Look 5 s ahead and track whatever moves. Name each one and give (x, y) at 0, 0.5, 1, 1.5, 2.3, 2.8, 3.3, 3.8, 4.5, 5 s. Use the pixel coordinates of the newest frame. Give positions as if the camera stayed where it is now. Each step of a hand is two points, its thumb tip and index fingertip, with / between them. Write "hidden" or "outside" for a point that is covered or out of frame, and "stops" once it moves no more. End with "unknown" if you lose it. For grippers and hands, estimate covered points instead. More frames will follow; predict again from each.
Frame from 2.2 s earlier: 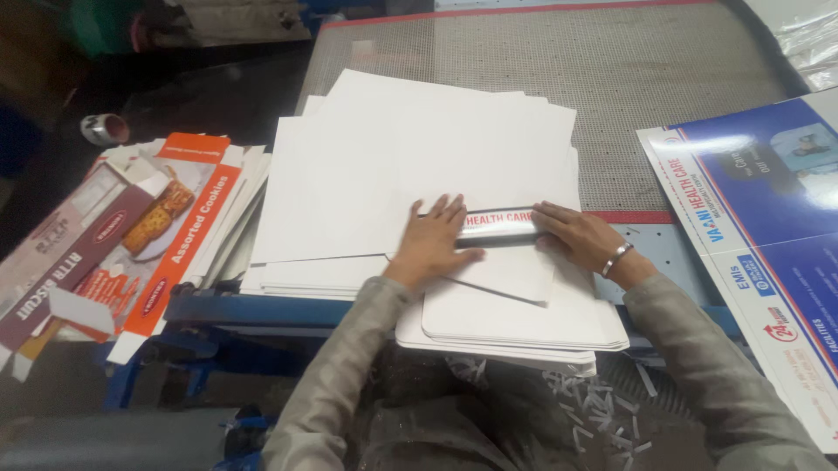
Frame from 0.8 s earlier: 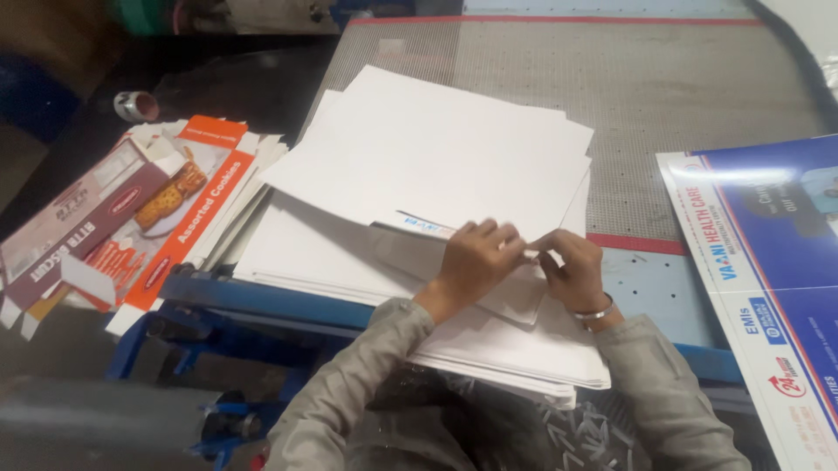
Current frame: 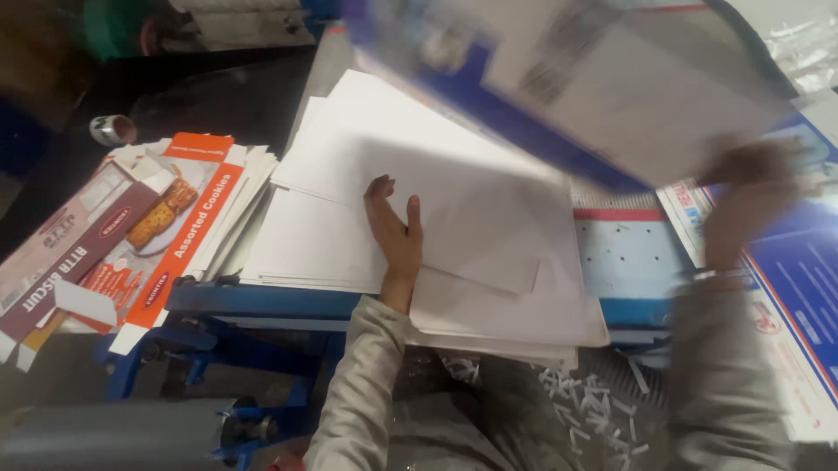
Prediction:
white and blue Vaani Health Care folder: (576, 85) (663, 157) (766, 242) stops
white and blue Vaani Health Care folder: (419, 177) (419, 177) (413, 168) (410, 168) (411, 170) (409, 164) stops
left hand: (415, 195)/(392, 180) (438, 201)/(414, 187) (495, 300)/(482, 233) (499, 296)/(486, 244) (503, 261)/(497, 256) (489, 245)/(487, 240) stops

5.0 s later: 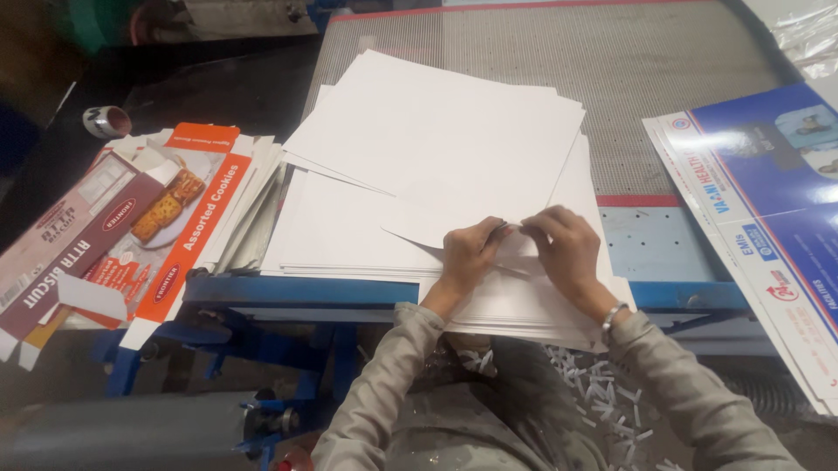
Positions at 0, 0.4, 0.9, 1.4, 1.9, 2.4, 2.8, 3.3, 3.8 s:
white and blue Vaani Health Care folder: (435, 150) (428, 151) (414, 157) (427, 146) (415, 147) (426, 151) (428, 144) (450, 139) (453, 139)
left hand: (512, 228)/(508, 225) (441, 211)/(432, 200) (483, 221)/(486, 193) (484, 227)/(487, 196) (500, 224)/(484, 182) (515, 242)/(502, 198) (524, 222)/(515, 215) (534, 222)/(509, 231) (537, 227)/(515, 231)
right hand: (525, 229)/(528, 225) (560, 221)/(563, 216) (555, 218)/(564, 221) (464, 216)/(456, 177) (493, 171)/(497, 141) (526, 226)/(523, 207) (535, 221)/(531, 211) (523, 235)/(531, 230) (525, 238)/(538, 233)

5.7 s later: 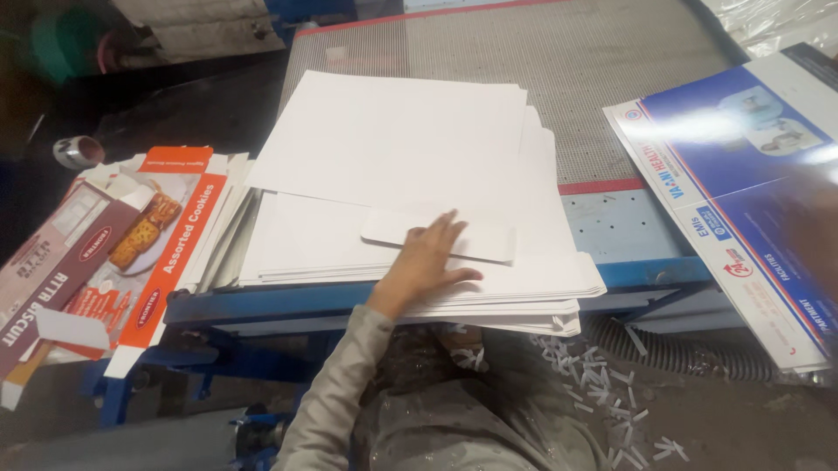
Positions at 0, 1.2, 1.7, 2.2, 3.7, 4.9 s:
white and blue Vaani Health Care folder: (759, 196) (732, 200) stops
left hand: (481, 283)/(461, 223) (475, 234)/(473, 228) (475, 234)/(471, 232) (474, 233)/(471, 232) (479, 227)/(471, 224) (420, 225)/(402, 220)
right hand: (698, 233)/(698, 204) (480, 230)/(478, 221) (481, 227)/(478, 214) (474, 228)/(476, 218) (490, 227)/(492, 220) (514, 223)/(515, 221)

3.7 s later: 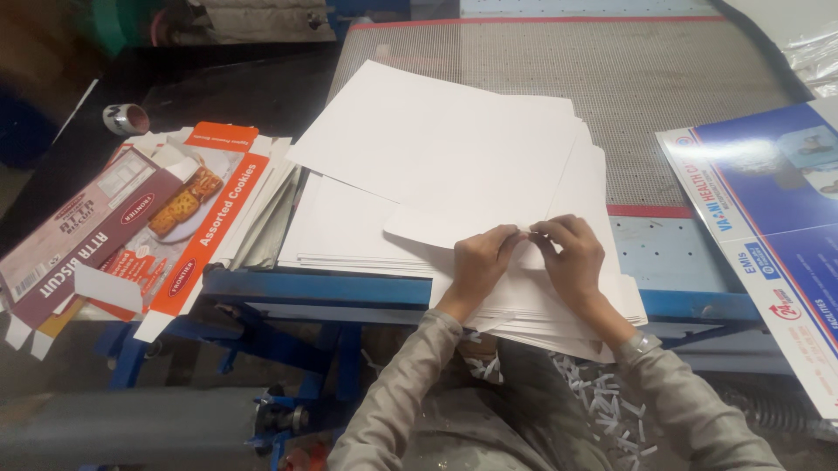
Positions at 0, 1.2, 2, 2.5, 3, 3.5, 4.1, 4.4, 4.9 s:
white and blue Vaani Health Care folder: (435, 153) (442, 160) (433, 167) (430, 184) (424, 183) (423, 180) (426, 179) (425, 183) (434, 171)
left hand: (526, 234)/(518, 230) (461, 225)/(442, 218) (471, 219)/(467, 194) (477, 227)/(472, 195) (496, 220)/(494, 192) (495, 220)/(494, 193) (497, 228)/(526, 217) (497, 231)/(525, 219) (528, 247)/(520, 201)
right hand: (535, 235)/(537, 228) (556, 234)/(557, 232) (562, 228)/(572, 229) (483, 244)/(488, 192) (540, 200)/(547, 179) (561, 210)/(566, 215) (559, 189)/(572, 150) (512, 208)/(525, 160) (556, 237)/(552, 208)

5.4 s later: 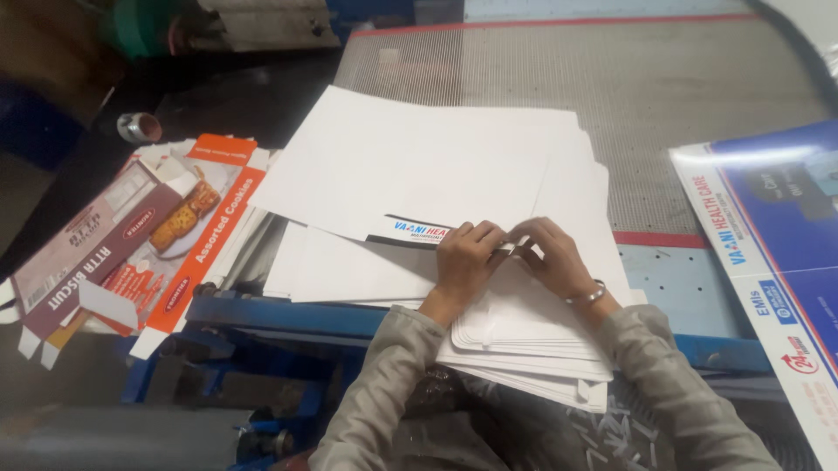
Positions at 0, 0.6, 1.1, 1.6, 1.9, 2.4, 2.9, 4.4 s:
white and blue Vaani Health Care folder: (406, 173) (426, 168) (430, 171) (421, 175) (435, 162) (597, 205) outside (818, 263)
left hand: (510, 252)/(503, 242) (522, 249)/(505, 254) (524, 264)/(512, 256) (512, 258)/(494, 264) (430, 252)/(448, 204) (453, 209)/(443, 194) (475, 280)/(447, 238) (447, 326)/(443, 300)
right hand: (517, 253)/(513, 237) (514, 254)/(524, 250) (518, 258)/(526, 249) (507, 271)/(520, 265) (544, 236)/(551, 238) unknown

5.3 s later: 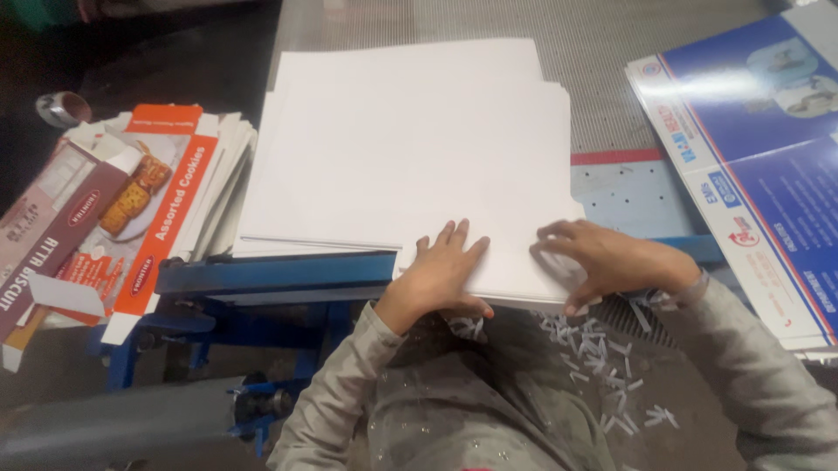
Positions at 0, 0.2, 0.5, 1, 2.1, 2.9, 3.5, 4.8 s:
bunch of white folder blanks: (409, 150) (413, 149) (415, 151) (410, 151) (397, 134) (395, 132) (389, 139) (396, 139)
left hand: (489, 321)/(483, 237) (490, 317)/(482, 240) (491, 311)/(483, 241) (503, 304)/(471, 256) (510, 203)/(499, 204) (509, 203)/(500, 202) (499, 206)/(491, 200) (502, 214)/(497, 211)
right hand: (572, 318)/(529, 248) (568, 310)/(531, 250) (567, 305)/(536, 257) (556, 260)/(541, 257) (516, 200)/(514, 195) (515, 196)/(517, 186) (504, 200)/(503, 191) (531, 217)/(525, 202)

